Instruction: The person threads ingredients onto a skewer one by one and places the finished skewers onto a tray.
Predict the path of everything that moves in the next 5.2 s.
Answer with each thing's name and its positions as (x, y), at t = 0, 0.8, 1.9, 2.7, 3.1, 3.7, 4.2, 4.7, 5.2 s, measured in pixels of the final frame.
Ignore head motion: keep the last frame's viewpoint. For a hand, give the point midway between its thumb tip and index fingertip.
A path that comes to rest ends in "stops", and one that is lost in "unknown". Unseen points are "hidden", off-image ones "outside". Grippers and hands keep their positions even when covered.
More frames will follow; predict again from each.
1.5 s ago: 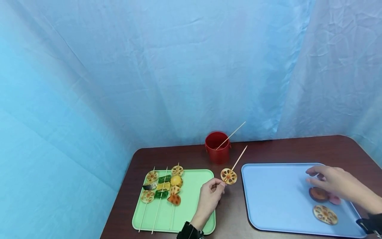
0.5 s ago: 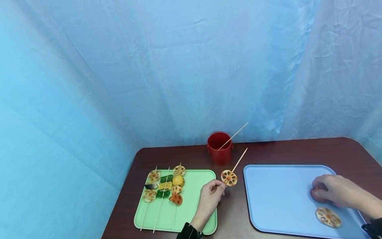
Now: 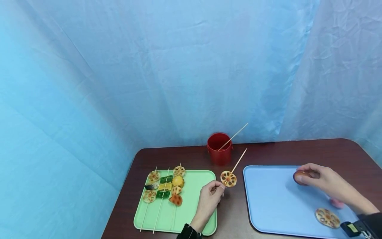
wooden skewer: (231, 173) (235, 180) (240, 183) (241, 179) (239, 179) (230, 178) (227, 177) stops
lotus root slice: (228, 179) (232, 185) (236, 189) (239, 183) (237, 183) (228, 182) (225, 182) stops
brown mushroom cap: (301, 177) (268, 165) (257, 159) (244, 170) (244, 171) (235, 171) (231, 170) stops
left hand: (226, 187) (229, 193) (232, 196) (236, 191) (234, 191) (226, 190) (223, 189) stops
right hand: (296, 174) (267, 157) (259, 154) (246, 165) (252, 163) (298, 182) (313, 206) (312, 210) (314, 213)

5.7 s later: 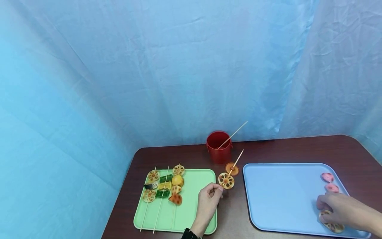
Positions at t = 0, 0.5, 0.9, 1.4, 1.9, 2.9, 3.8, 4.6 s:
wooden skewer: (228, 177) (229, 177) (231, 178) (232, 179) (238, 184) stops
lotus root slice: (226, 181) (226, 182) (228, 183) (229, 184) (234, 188) (235, 189) (238, 186) (235, 187)
brown mushroom cap: (232, 169) (232, 171) (234, 171) (236, 173) (243, 177) stops
lotus root slice: (331, 222) (321, 208) (306, 184) (287, 165) (273, 158) (264, 157) (254, 165) (250, 166)
left hand: (224, 188) (224, 189) (226, 190) (226, 192) (230, 195) stops
right hand: (317, 216) (310, 201) (295, 176) (283, 155) (272, 151) (263, 150) (254, 157) (251, 160)

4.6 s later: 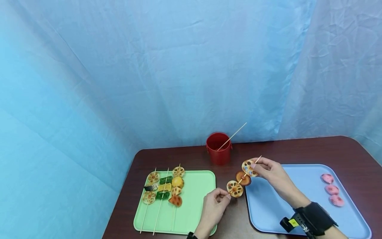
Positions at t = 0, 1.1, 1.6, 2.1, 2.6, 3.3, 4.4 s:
wooden skewer: (238, 184) (209, 187) (199, 190) (192, 194) stops
lotus root slice: (235, 189) (208, 191) (198, 194) (191, 197) stops
brown mushroom cap: (244, 178) (213, 179) (202, 181) (195, 185) (193, 186) stops
lotus root slice: (250, 167) (218, 167) (204, 169) (196, 173) stops
left hand: (232, 196) (207, 198) (198, 203) (193, 207) (192, 207) (185, 198) (217, 175)
right hand: (251, 162) (255, 160) (256, 161) (256, 162) (255, 164) (257, 163) (242, 130)

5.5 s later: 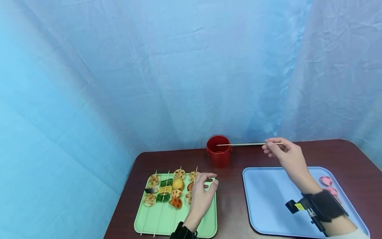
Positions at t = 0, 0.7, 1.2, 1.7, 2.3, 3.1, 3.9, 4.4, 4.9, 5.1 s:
wooden skewer: (249, 144) (225, 167) (217, 171) (215, 170) (221, 175) (220, 180) (222, 181) (225, 183) (230, 187) (233, 188)
pink shrimp piece: (326, 181) (326, 181) (326, 181) (326, 181) (326, 181) (325, 180) (316, 169) (291, 167) (273, 171) (266, 171)
left hand: (218, 177) (229, 169) (224, 169) (222, 175) (224, 183) (222, 187) (224, 188) (227, 191) (231, 195) (233, 197)
right hand: (266, 143) (248, 172) (242, 174) (275, 164) (318, 164) (325, 181) (313, 167) (288, 167) (270, 167) (265, 166)

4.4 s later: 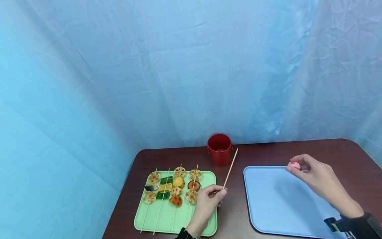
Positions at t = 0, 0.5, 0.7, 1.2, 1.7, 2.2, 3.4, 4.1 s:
wooden skewer: (226, 182) (231, 186) (234, 187) (236, 193) (236, 193) (237, 190) (243, 185) (243, 185)
pink shrimp piece: (294, 166) (275, 171) (268, 170) (262, 161) (262, 160) (259, 162) (252, 172) (252, 171)
left hand: (227, 190) (232, 194) (234, 196) (236, 201) (236, 201) (236, 198) (243, 193) (244, 192)
right hand: (289, 166) (271, 166) (267, 165) (263, 157) (262, 155) (258, 158) (249, 170) (250, 168)

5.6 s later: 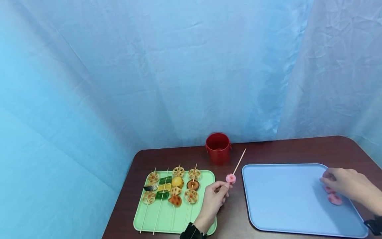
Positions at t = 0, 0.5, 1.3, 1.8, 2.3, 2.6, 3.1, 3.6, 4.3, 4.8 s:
wooden skewer: (231, 179) (228, 179) (228, 180) (230, 181) (234, 184) (237, 186) (239, 189) (240, 189) (241, 185) (241, 184)
pink shrimp piece: (231, 179) (227, 179) (228, 180) (230, 182) (234, 184) (237, 187) (239, 189) (240, 189) (241, 185) (240, 184)
pink shrimp piece: (329, 189) (328, 188) (312, 173) (290, 168) (270, 169) (266, 163) (264, 159) (260, 161) (250, 171) (246, 174)
left hand: (232, 185) (228, 186) (229, 187) (230, 189) (233, 192) (235, 195) (237, 197) (237, 197) (239, 193) (240, 192)
right hand: (324, 182) (330, 190) (312, 170) (288, 168) (269, 168) (265, 161) (264, 158) (259, 160) (249, 170) (246, 173)

